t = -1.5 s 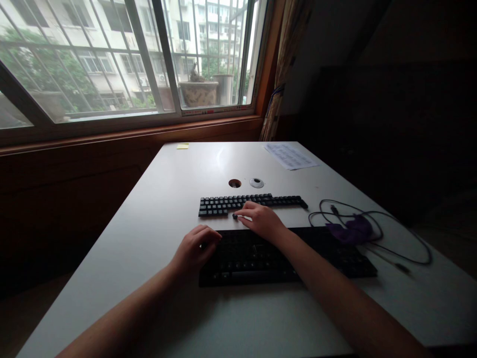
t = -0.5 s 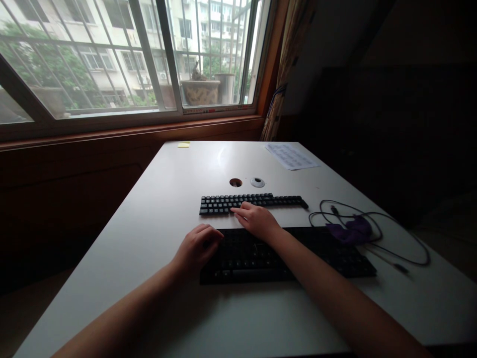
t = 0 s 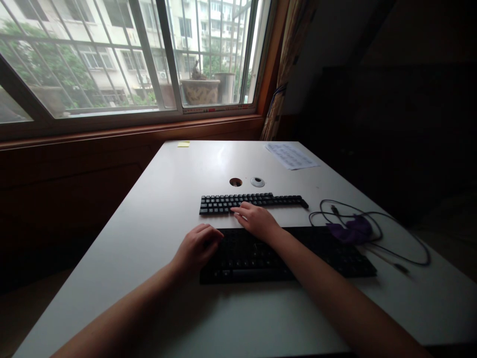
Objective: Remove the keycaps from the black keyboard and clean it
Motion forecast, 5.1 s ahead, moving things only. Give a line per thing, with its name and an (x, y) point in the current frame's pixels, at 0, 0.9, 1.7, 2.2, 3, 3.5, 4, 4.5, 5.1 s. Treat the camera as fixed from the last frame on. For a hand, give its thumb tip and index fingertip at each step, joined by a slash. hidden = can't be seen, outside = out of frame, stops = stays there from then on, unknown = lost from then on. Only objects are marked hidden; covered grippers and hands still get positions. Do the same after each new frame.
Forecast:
left hand: (217, 240)/(223, 240) (218, 240)/(223, 241) (218, 240)/(223, 241) (218, 240)/(222, 241) (217, 240)/(223, 241) (218, 240)/(222, 241) (215, 237)/(220, 237) (201, 221)/(197, 209) (202, 222)/(199, 210)

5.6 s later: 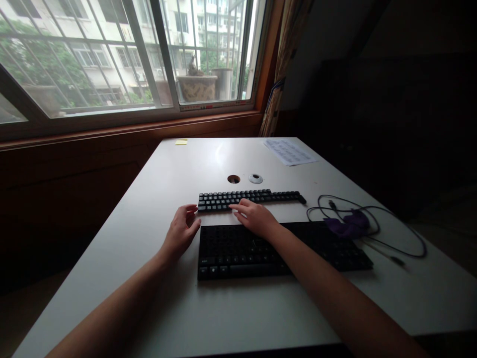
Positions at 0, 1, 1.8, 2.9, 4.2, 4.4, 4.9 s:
left hand: (200, 219)/(197, 208) (202, 223)/(204, 209) (203, 223)/(205, 209) (203, 223)/(205, 210) (205, 225)/(212, 224) (204, 225)/(212, 224) (205, 228)/(213, 227)
right hand: (236, 213)/(230, 207) (236, 214)/(230, 207) (236, 214)/(230, 207) (236, 213)/(230, 207) (282, 242)/(287, 242) (285, 240)/(289, 240) (287, 235)/(288, 234)

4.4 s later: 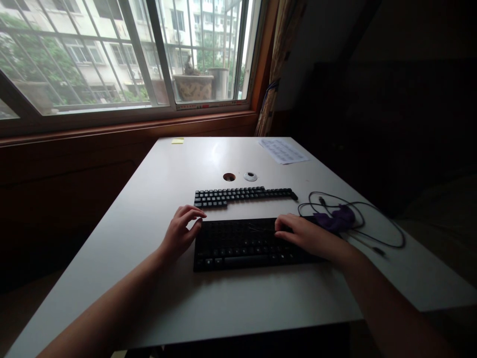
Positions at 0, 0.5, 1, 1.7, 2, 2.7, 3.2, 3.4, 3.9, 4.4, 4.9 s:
wire keycap puller: (271, 232) (272, 228) (259, 230) (252, 234) (252, 235) (260, 234) (251, 228) (242, 230) (240, 231) stops
left hand: (200, 220)/(207, 219) (201, 223)/(209, 222) (201, 223)/(209, 223) (202, 223)/(209, 223) (201, 224)/(208, 224) (203, 224)/(209, 224) (216, 239)/(220, 228) (220, 248)/(225, 234) (221, 247)/(226, 237) (218, 245)/(224, 236) (219, 242)/(220, 242)
right hand: (277, 233)/(280, 233) (278, 228)/(279, 226) (259, 227)/(263, 230) (246, 233)/(253, 235) (245, 233)/(251, 237) (267, 223)/(267, 228) (264, 216)/(259, 220) (256, 217)/(251, 222) (252, 218)/(247, 223) stops

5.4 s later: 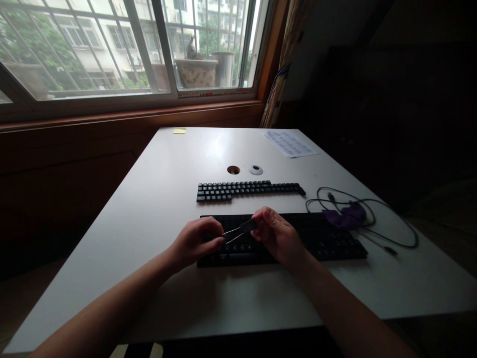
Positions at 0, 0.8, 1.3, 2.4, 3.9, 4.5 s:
black keycap: (223, 238) (213, 218) (221, 228) (224, 227) stops
left hand: (223, 240)/(221, 238) (212, 224)/(209, 221) (219, 233)/(217, 229) (221, 229)/(220, 225) stops
right hand: (266, 211)/(257, 218) (269, 214)/(259, 220) (256, 228)/(248, 230) (231, 235)/(223, 227) stops

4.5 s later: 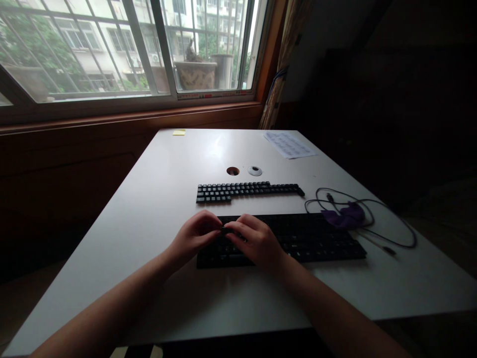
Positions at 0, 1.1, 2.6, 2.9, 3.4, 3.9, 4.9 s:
black keycap: (224, 229) (224, 229) (225, 231) (234, 218) (243, 207) (242, 208) (235, 200)
left hand: (221, 232)/(220, 227) (221, 232)/(221, 227) (220, 233)/(222, 230) (214, 224)/(215, 223) (208, 218)/(212, 219) stops
right hand: (230, 235)/(225, 228) (230, 236)/(225, 228) (230, 237)/(224, 230) (239, 221)/(234, 215) (247, 208)/(248, 209) (249, 212)/(245, 206) (240, 206)/(236, 198)

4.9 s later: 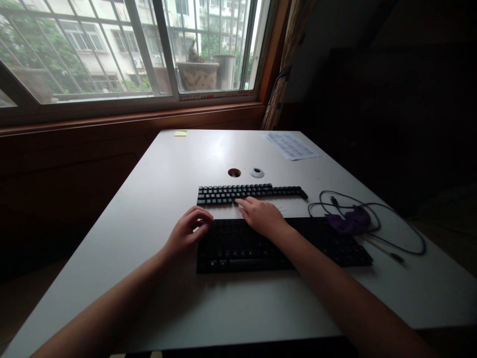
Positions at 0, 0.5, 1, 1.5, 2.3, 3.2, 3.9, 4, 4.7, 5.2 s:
black keycap: (236, 203) (236, 202) (236, 203) (236, 202) (237, 204) (236, 211) (232, 219) (232, 219) (227, 222) (223, 229)
left hand: (211, 223)/(214, 223) (211, 223)/(214, 223) (210, 223)/(215, 224) (210, 224)/(214, 224) (210, 224)/(214, 225) (212, 226)/(216, 226) (218, 235)/(230, 219) (217, 235)/(230, 218) (216, 232)/(222, 225) (219, 234)/(219, 232)
right hand: (241, 209)/(237, 201) (242, 209)/(236, 200) (243, 210)/(237, 200) (243, 208)/(237, 198) (243, 209)/(238, 202) (240, 215)/(236, 210) (236, 223)/(231, 216) (235, 223)/(231, 217) (234, 226)/(230, 218) (227, 236)/(224, 228)

